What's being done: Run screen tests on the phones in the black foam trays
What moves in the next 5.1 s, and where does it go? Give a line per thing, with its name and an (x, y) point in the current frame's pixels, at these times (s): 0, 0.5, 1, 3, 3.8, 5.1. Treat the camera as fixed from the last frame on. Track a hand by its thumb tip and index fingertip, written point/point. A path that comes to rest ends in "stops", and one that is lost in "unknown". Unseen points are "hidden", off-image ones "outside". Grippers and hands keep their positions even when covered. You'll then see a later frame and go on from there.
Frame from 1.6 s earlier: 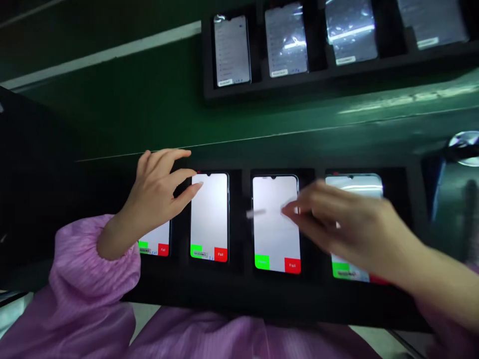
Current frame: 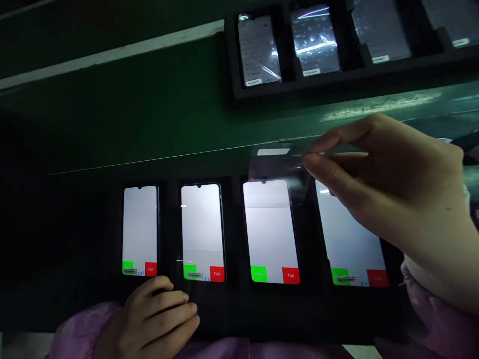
clear screen protector film: (277, 176) (271, 203) (267, 220) stops
clear screen protector film: (140, 230) (140, 230) (140, 230) (139, 214) (144, 180) (142, 232)
left hand: (182, 311)/(199, 319) (132, 312)/(151, 324) (133, 204)/(140, 198) (91, 225)/(80, 204) (99, 231)/(104, 207) (112, 284)/(119, 263)

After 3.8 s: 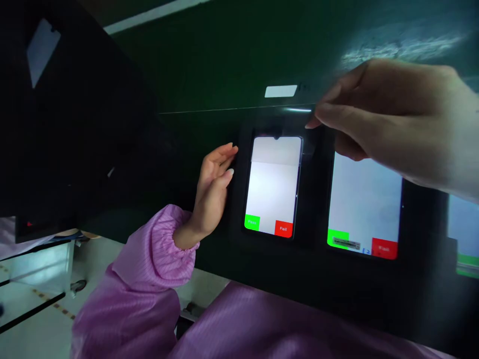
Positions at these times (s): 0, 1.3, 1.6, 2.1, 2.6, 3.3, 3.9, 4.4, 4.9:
clear screen protector film: (280, 125) (272, 184) stops
left hand: (230, 170)/(230, 147) (240, 230)/(250, 210) (237, 248)/(250, 227) (274, 255)/(289, 240) (301, 235)/(314, 215) (316, 200)/(316, 171) (239, 191)/(233, 173) (245, 189)/(239, 167) (247, 242)/(243, 217)
right hand: (310, 114)/(314, 113) (379, 285)/(339, 245) outside unknown

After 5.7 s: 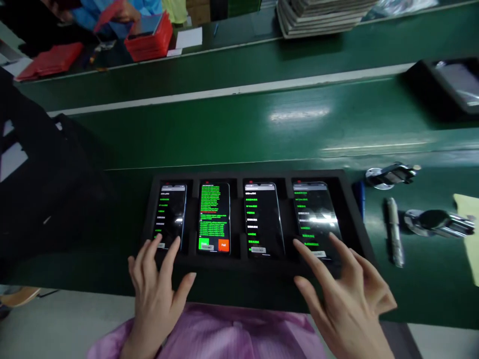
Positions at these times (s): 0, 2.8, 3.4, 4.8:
left hand: (192, 267)/(188, 238) (164, 250)/(165, 234) (164, 251)/(164, 236) (178, 238)/(173, 219)
right hand: (296, 275)/(290, 246) (333, 252)/(321, 237) (333, 251)/(322, 239) (276, 254)/(268, 241)

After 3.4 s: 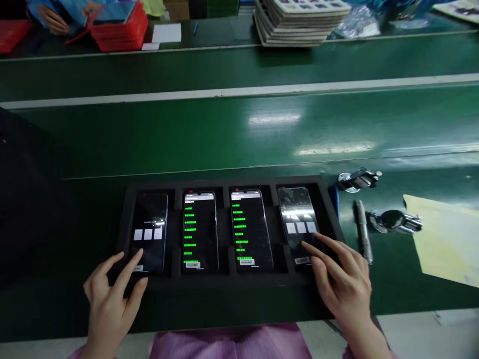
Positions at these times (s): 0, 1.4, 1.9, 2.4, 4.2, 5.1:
left hand: (140, 276)/(140, 257) (156, 259)/(150, 237) (188, 265)/(190, 245) unknown
right hand: (314, 255)/(304, 244) (262, 265)/(254, 252) (253, 265)/(254, 253) (254, 261)/(253, 252) (318, 243)/(302, 225) (247, 221)/(247, 213)

